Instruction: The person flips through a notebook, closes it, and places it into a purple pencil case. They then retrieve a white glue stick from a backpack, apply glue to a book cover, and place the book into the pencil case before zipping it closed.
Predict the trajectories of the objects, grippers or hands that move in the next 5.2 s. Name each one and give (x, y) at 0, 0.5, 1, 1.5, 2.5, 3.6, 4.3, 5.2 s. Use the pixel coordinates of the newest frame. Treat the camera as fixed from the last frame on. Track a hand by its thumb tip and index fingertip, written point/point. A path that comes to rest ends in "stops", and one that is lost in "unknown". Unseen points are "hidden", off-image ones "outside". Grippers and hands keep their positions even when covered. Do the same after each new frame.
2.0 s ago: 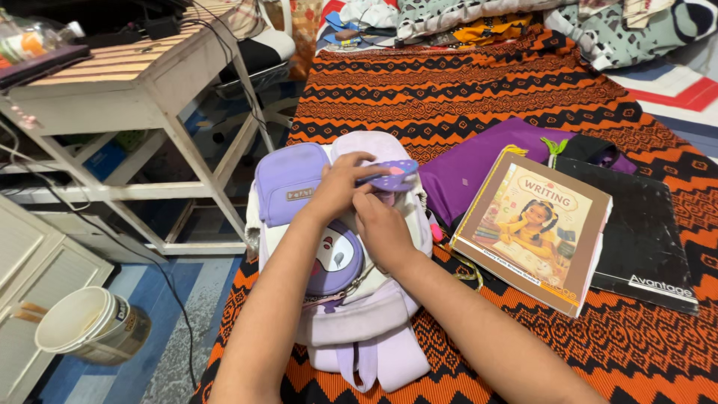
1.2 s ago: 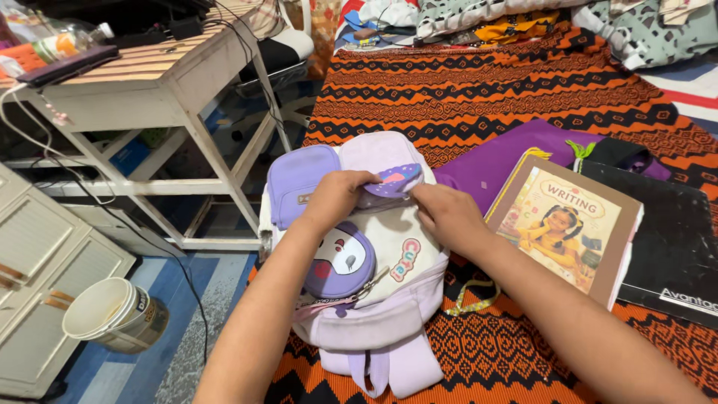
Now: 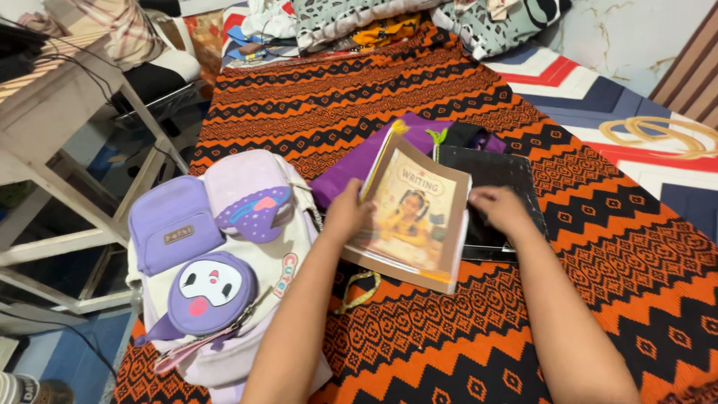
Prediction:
brown Writing book: (411, 213) (400, 183) (399, 195) (354, 168) (529, 150) (401, 243) hidden hidden
black Avantage notebook: (491, 196) (480, 220) (568, 185) (408, 207) (577, 154) (485, 241) (408, 193) (529, 186)
purple zippered case with black stripe: (376, 163) (376, 163) (376, 163) (376, 163) (403, 188) (401, 161) (400, 174) (410, 197)
left hand: (370, 207)/(360, 189) (354, 191)/(344, 183) (352, 202)/(343, 193) (362, 197)/(355, 191) (396, 222)/(395, 195) (356, 180)/(347, 181) (373, 206)/(377, 200) (361, 253)/(370, 219)
right hand: (477, 201)/(481, 193) (511, 207)/(519, 205) (616, 179)/(645, 162) (444, 194)/(445, 197) (582, 186)/(562, 172) (503, 224)/(489, 216) (415, 167)/(416, 174) (504, 202)/(509, 192)

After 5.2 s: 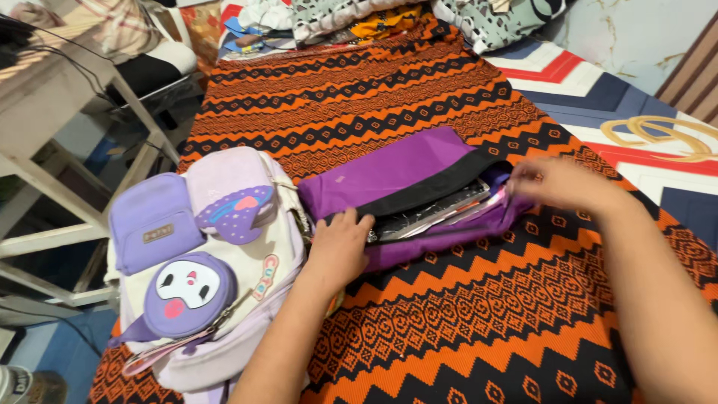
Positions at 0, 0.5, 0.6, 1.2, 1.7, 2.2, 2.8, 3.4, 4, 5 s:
purple zippered case with black stripe: (413, 196) (427, 199) (433, 191) (421, 206) (414, 211) (424, 204) (427, 202) (432, 194) (418, 201) (431, 195)
left hand: (359, 254)/(369, 219) (385, 231)/(371, 225) (448, 199)/(437, 186) (550, 179)/(536, 173) (536, 180)/(529, 176) (549, 166)/(550, 161) (523, 187)/(527, 183) (496, 209)/(500, 190) (486, 194)/(497, 183) (346, 269)/(338, 254)
right hand: (512, 204)/(517, 193) (537, 170)/(533, 181) (538, 168)/(532, 178) (555, 168)/(547, 176) (537, 176)/(538, 184) (556, 171)/(547, 174) (546, 174)/(545, 175) (539, 176)/(536, 178) (530, 179)/(527, 180) (541, 170)/(531, 176)

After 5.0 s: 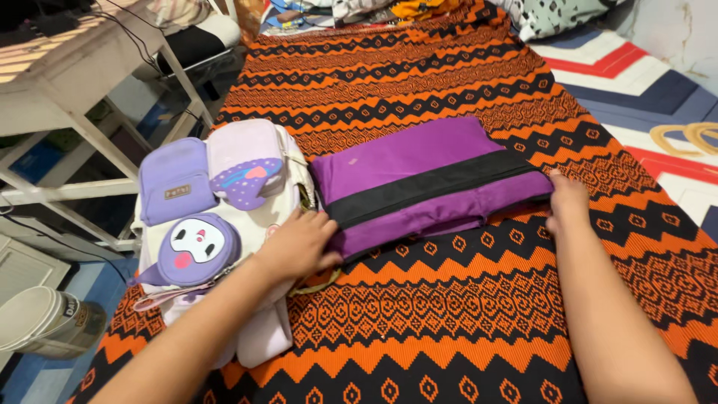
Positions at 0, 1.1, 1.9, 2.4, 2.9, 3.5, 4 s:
lavender and white backpack: (222, 227) (222, 227) (259, 207) (238, 210) stops
purple zippered case with black stripe: (426, 185) (448, 224) (442, 219) (431, 227) (436, 199) (345, 221) (345, 221)
left hand: (331, 249)/(325, 234) (271, 174)/(270, 158) (217, 180)/(206, 158) (340, 281)/(341, 267) (336, 249)/(335, 229) (166, 175)/(216, 224) (209, 194)/(243, 236)
right hand: (549, 170)/(539, 176) (476, 148)/(488, 126) (352, 159)/(358, 147) (481, 187)/(502, 191) (431, 166)/(452, 147) (332, 155)/(338, 200) (327, 166)/(335, 187)

